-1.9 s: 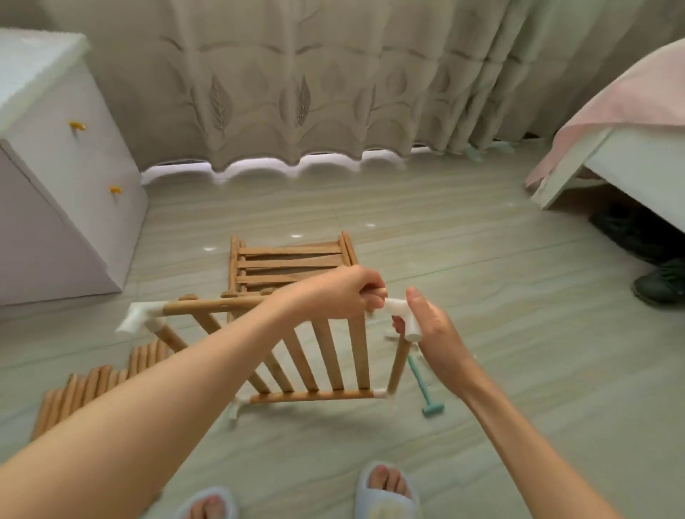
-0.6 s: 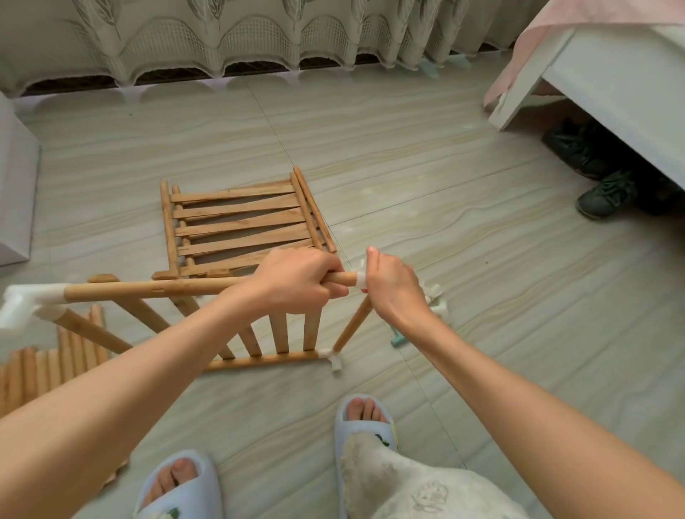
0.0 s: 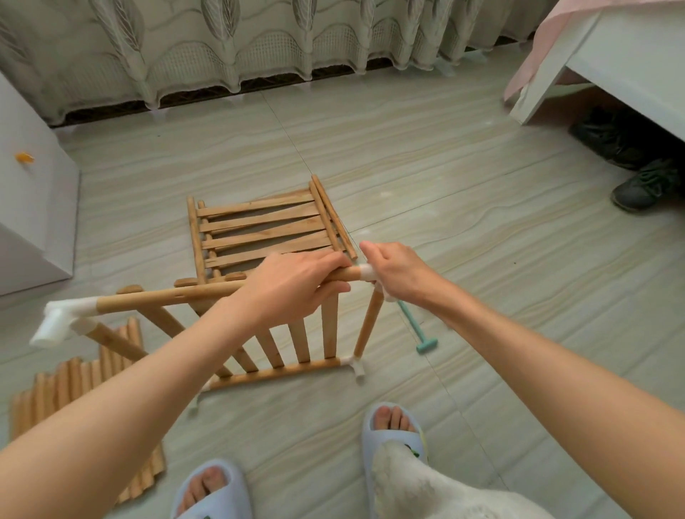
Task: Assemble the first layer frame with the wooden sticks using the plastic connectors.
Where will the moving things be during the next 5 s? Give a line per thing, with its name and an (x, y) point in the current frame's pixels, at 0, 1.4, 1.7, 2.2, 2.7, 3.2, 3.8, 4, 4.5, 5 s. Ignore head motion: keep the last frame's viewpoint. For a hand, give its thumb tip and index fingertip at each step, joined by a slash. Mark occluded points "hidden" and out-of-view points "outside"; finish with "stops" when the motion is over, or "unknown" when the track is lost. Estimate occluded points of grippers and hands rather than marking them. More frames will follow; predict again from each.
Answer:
slatted wooden frame with white corner connectors: (262, 334) (269, 334) (270, 339) (265, 328) (277, 297) (284, 349) (299, 373) (311, 380) (298, 339) (293, 332)
left hand: (353, 280)/(350, 267) (325, 278)/(305, 277) (322, 280)/(308, 280) (320, 264)/(311, 266) (260, 245)/(270, 219) (201, 356)/(176, 342) (192, 364)/(189, 363) (202, 390)/(201, 386) (204, 346)/(202, 343) (206, 350)/(208, 347)
right hand: (361, 236)/(367, 269) (387, 225)/(357, 266) (379, 224)/(352, 265) (388, 218)/(354, 249) (352, 231)/(347, 241) (346, 274)/(343, 287) (361, 306)/(357, 308) (368, 310)/(363, 305) (349, 287)/(350, 279) (348, 301)/(355, 297)

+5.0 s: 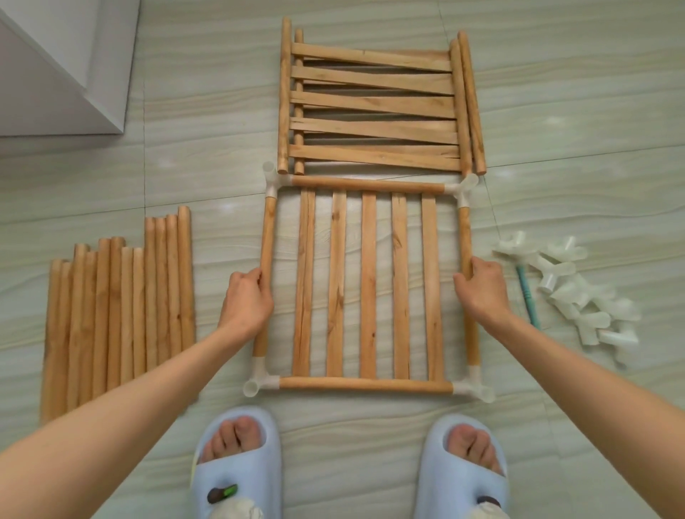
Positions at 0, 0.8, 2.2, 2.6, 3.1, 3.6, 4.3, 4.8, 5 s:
wooden stick: hidden hidden (100, 329) (100, 329) (100, 329) (83, 298) (195, 285) (233, 73) (229, 78)
wooden stick: hidden hidden (91, 322) (91, 322) (91, 322) (76, 349) (205, 279) (424, 149) (462, 157)
wooden stick: hidden hidden (3, 333) (3, 333) (3, 333) outside (84, 275) (175, 50) (170, 58)
wooden stick: hidden hidden (45, 341) (45, 341) (45, 341) (38, 304) (130, 289) (203, 45) (188, 50)
left hand: (263, 280)/(265, 275) (256, 321)/(258, 280) (148, 329)/(140, 299) (60, 341)/(23, 325) (88, 325)/(39, 308) (77, 332)/(42, 324) (208, 264)/(211, 237) (246, 86)/(236, 78) (233, 88)/(225, 78)
right hand: (459, 273)/(467, 267) (450, 307)/(465, 278) (253, 336)/(245, 295) (224, 333)/(210, 294) (221, 336)/(210, 295) (216, 344)/(209, 296) (206, 224)/(211, 238) (432, 117)/(430, 123) (475, 140)/(474, 138)

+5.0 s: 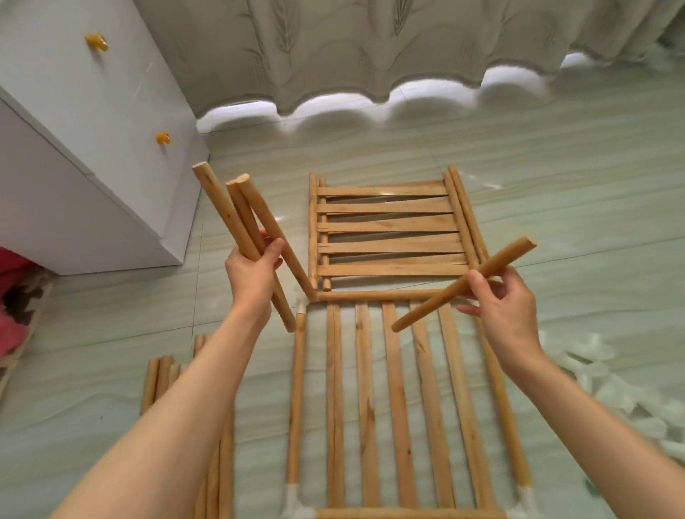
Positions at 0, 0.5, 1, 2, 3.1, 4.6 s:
wooden stick: (277, 238) (264, 236) (285, 246) (278, 251) stops
wooden stick: (463, 285) (474, 297) (472, 297) (520, 241) (509, 239) (509, 239)
wooden stick: (244, 244) (240, 245) (261, 248) (264, 259) (273, 379) outside
wooden stick: (253, 230) (244, 231) (268, 240) (269, 261) (281, 392) outside
left hand: (279, 240)/(272, 233) (264, 238)/(259, 231) (284, 252)/(283, 242) (282, 256)/(277, 250) (313, 367)/(318, 356) outside
right hand: (473, 267)/(472, 266) (484, 282)/(482, 281) (482, 282)/(479, 281) (518, 232)/(521, 230) (392, 340)/(382, 339) outside

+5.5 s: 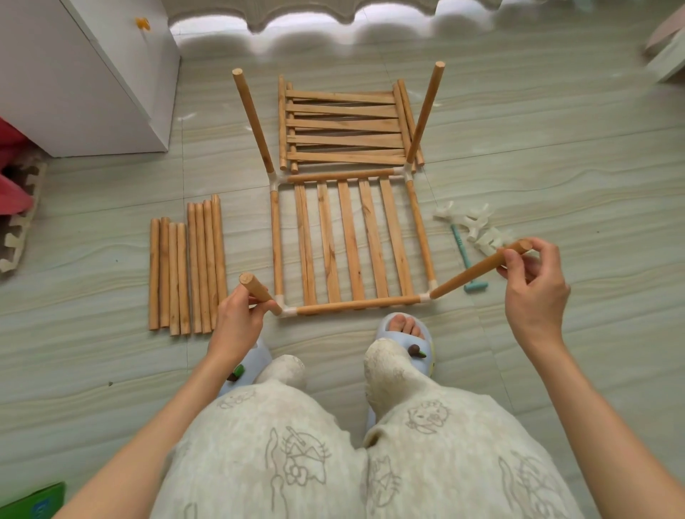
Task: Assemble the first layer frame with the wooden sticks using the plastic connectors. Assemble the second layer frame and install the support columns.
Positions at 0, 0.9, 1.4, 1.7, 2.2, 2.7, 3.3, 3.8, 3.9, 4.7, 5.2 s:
slatted wooden shelf panel: (342, 125) (342, 125) (342, 125) (342, 125) (342, 125) (342, 125) (342, 125) (342, 125) (343, 123) outside outside
left hand: (271, 302)/(269, 296) (274, 285)/(277, 270) (266, 280)/(273, 271) (267, 280)/(276, 274) (269, 288)/(275, 275) (282, 188)/(290, 159) (297, 230)/(294, 193) (298, 266)/(303, 224) (301, 265)/(305, 226) (232, 92)/(248, 87) outside
right hand: (510, 249)/(515, 241) (512, 262)/(519, 243) (502, 252)/(501, 243) (495, 248)/(509, 260) (499, 257)/(504, 252) (418, 195)/(423, 173) (350, 171)/(354, 161) (327, 157)/(331, 151) (329, 156)/(330, 150) outside (348, 89)/(337, 57)

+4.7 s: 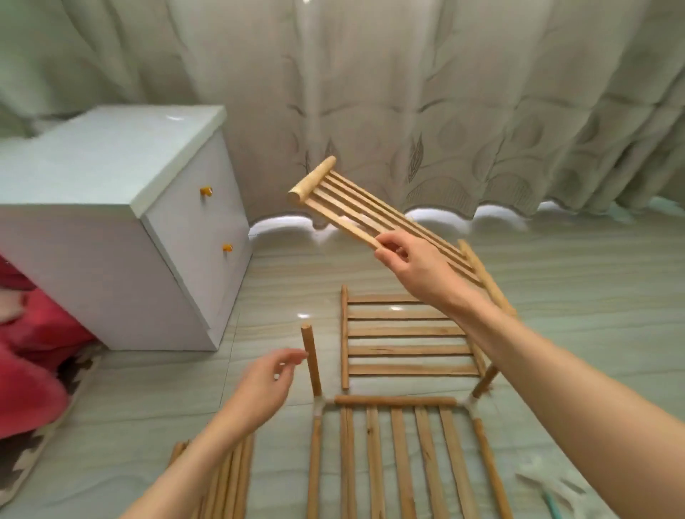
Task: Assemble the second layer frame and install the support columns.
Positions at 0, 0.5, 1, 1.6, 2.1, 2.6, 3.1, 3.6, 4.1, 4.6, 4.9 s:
slatted wooden shelf panel: (401, 235) (555, 370) (540, 492) outside outside outside outside outside (513, 511) (450, 473) (454, 468)
left hand: (292, 355)/(309, 350) (252, 404)/(289, 414) (272, 467)/(291, 510) (395, 507)/outside outside/(426, 482) outside/(515, 509) outside/(476, 484) (391, 491)/(392, 507) (393, 442)/(407, 470) (376, 391)/(389, 420) (388, 396)/(396, 426)
right hand: (373, 248)/(367, 242) outside outside outside/(604, 402) (568, 474)/(620, 432) (544, 467)/(629, 436) (543, 485)/(641, 444) (596, 480)/outside (668, 454)/(643, 406) outside/(606, 500) outside/(610, 515)

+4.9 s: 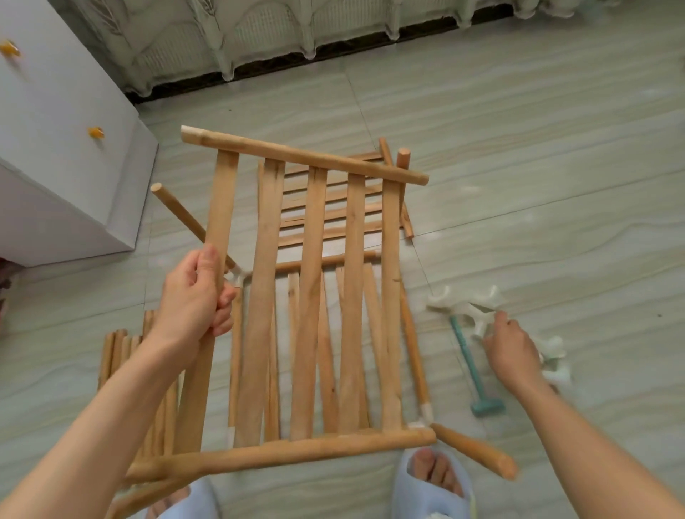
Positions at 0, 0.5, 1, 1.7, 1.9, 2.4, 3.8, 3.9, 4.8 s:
wooden stick: (474, 450) (474, 450) (474, 450) (474, 450) (474, 450) (474, 450) (474, 450) (474, 450) (469, 425)
slatted wooden shelf panel: (309, 300) (282, 310) (217, 332) (280, 328) (275, 307) (263, 366) (296, 336) (299, 337) (293, 392)
white plastic connector: (487, 321) (495, 338) (613, 461) (591, 492) (525, 493) hidden (425, 345) (448, 359) (566, 452)
left hand: (213, 240)/(226, 268) (123, 229)/(149, 265) outside outside/(56, 283) (0, 234)/(58, 280) (209, 334)/(180, 277) (314, 424)/(319, 417) (315, 414)/(323, 404) (481, 466)/(489, 429)
right hand: (498, 339)/(503, 324) (519, 327)/(516, 320) (637, 451)/(642, 463) (612, 440)/(571, 437) (473, 418)/(464, 399) (383, 381)/(405, 404) (399, 327)/(424, 351) (419, 339)/(447, 357) (590, 408)/(554, 433)

